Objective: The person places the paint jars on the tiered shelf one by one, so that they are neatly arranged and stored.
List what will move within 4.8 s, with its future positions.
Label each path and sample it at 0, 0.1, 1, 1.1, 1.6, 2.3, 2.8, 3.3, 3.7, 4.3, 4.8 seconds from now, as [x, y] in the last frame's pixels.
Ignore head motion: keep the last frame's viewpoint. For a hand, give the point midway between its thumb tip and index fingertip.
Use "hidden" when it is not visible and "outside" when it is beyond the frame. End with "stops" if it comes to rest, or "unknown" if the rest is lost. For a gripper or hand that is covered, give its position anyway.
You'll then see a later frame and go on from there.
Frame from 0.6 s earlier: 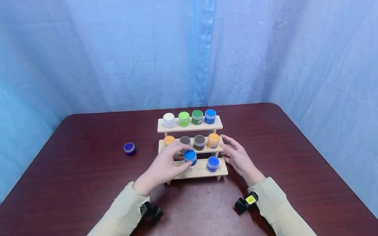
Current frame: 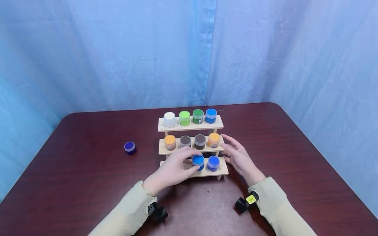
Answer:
left hand: [204, 161] [205, 162] [206, 164] [206, 164] [206, 164] [206, 164] [203, 161] [198, 160] [191, 160] [171, 158] [154, 154]

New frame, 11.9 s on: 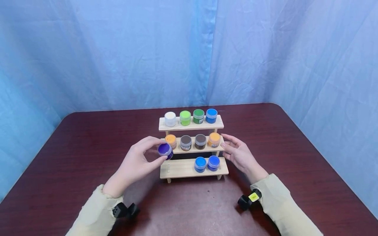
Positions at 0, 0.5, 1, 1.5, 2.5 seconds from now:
dark purple paint jar: [165, 151] [176, 155] [186, 164] stops
left hand: [171, 150] [181, 155] [191, 163] [193, 164] [190, 164]

